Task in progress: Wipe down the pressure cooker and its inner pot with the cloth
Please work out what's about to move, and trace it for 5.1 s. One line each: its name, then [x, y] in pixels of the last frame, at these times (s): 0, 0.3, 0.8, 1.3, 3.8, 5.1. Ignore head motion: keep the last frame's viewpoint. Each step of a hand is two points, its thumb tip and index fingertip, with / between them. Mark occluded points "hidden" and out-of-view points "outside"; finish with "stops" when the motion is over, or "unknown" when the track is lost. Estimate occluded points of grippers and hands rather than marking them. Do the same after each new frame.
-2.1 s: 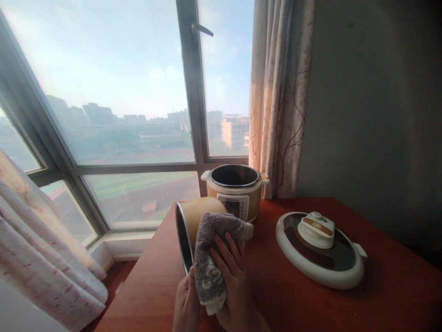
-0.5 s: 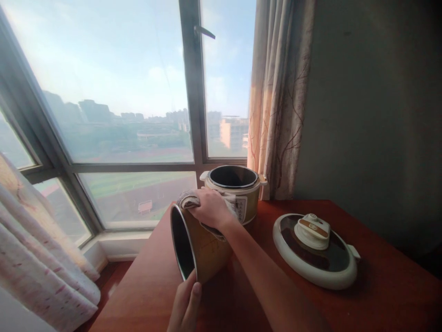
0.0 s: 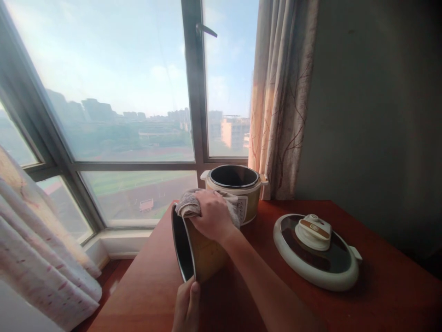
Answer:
grey patterned cloth: [204, 207] [205, 226] [209, 262] [210, 212] [224, 215] [228, 239]
gold inner pot with black interior: [202, 243] [199, 242] [202, 230] [206, 256] hidden [182, 258]
left hand: [197, 284]/[200, 287] [193, 275]/[197, 280] [186, 245]/[201, 249] [187, 264]/[203, 262] unknown
right hand: [187, 211]/[188, 199] [194, 253]/[189, 218] [197, 295]/[196, 263] [192, 210]/[190, 205] [223, 230]/[220, 209] [221, 251]/[226, 225]

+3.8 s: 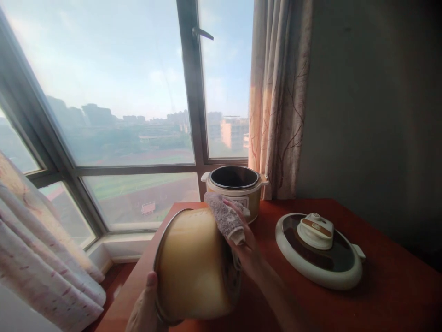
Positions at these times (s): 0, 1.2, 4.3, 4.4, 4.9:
grey patterned cloth: hidden [238, 242] [224, 280] [225, 281] [246, 315]
gold inner pot with black interior: hidden [186, 261] [174, 248] [173, 251] [206, 258]
right hand: [226, 232]/[222, 211] [224, 252]/[228, 227] [242, 242]/[234, 253] [243, 244]/[237, 251] [260, 255]/[257, 240]

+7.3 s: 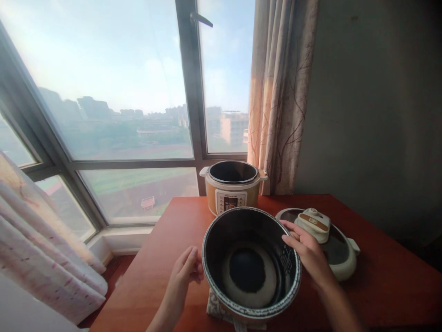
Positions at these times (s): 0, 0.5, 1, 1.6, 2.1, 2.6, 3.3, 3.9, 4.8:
gold inner pot with black interior: [251, 263] [239, 260] [239, 261] [236, 151] [234, 156] [232, 164] [232, 172] [233, 175] [234, 181]
gold and white pressure cooker body: [233, 188] [233, 188] [233, 188] [233, 188] [233, 188] [233, 188] [230, 195] [231, 201] [233, 210]
left hand: [199, 248]/[200, 266] [201, 235]/[195, 251] [201, 239]/[196, 250] [208, 136]/[205, 140] [212, 144]/[210, 148] [209, 162]/[211, 156] [209, 173]/[212, 170] [208, 176]/[211, 173] [207, 181]/[209, 180]
right hand: [281, 233]/[277, 221] [274, 236]/[272, 221] [276, 237]/[274, 218] [264, 137]/[261, 133] [259, 148]/[258, 144] [255, 158]/[254, 153] [256, 170]/[254, 168] [257, 175]/[254, 172] [260, 180]/[258, 178]

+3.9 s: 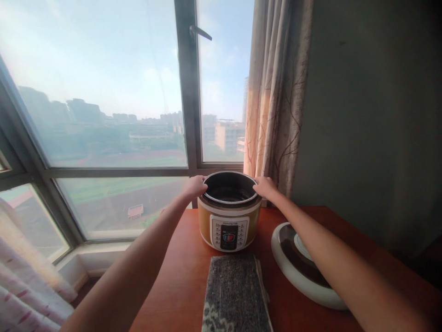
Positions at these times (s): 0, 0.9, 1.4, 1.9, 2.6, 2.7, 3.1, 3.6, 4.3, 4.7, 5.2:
gold and white pressure cooker body: [230, 219] [231, 229] [231, 229] [232, 227] [230, 228] [230, 227] [231, 227] [230, 230] [228, 234] stops
white and brown pressure cooker lid: [309, 262] [309, 262] [309, 262] [309, 262] [315, 263] [315, 263] [323, 260] [336, 227] [215, 197] [221, 196] [223, 198]
left hand: [204, 188]/[207, 185] [203, 194]/[204, 193] [203, 189]/[203, 186] [198, 217]/[194, 204] [201, 237]/[195, 222] stops
right hand: [256, 187]/[252, 183] [259, 193]/[257, 190] [257, 189]/[256, 190] [287, 210]/[286, 204] [300, 235]/[303, 228] [300, 235]/[302, 229] [307, 227]/[308, 224] [315, 186]/[317, 183] [220, 173]/[226, 171] [218, 175]/[226, 174] [217, 175]/[225, 175]

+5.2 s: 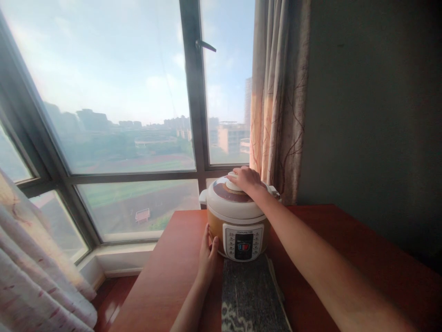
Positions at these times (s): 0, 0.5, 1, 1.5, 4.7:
gold and white pressure cooker body: [239, 231] [239, 230] [239, 230] [241, 230] [313, 239]
white and brown pressure cooker lid: [238, 195] [238, 194] [238, 195] [240, 194] [312, 199]
left hand: [215, 237]/[208, 225] [215, 237]/[209, 224] [215, 236]/[209, 224] [215, 236]/[209, 225] [272, 209]/[268, 197]
right hand: [226, 176]/[234, 176] [227, 174]/[234, 173] [228, 175]/[234, 175] [240, 180]/[243, 172] [359, 205]/[361, 207]

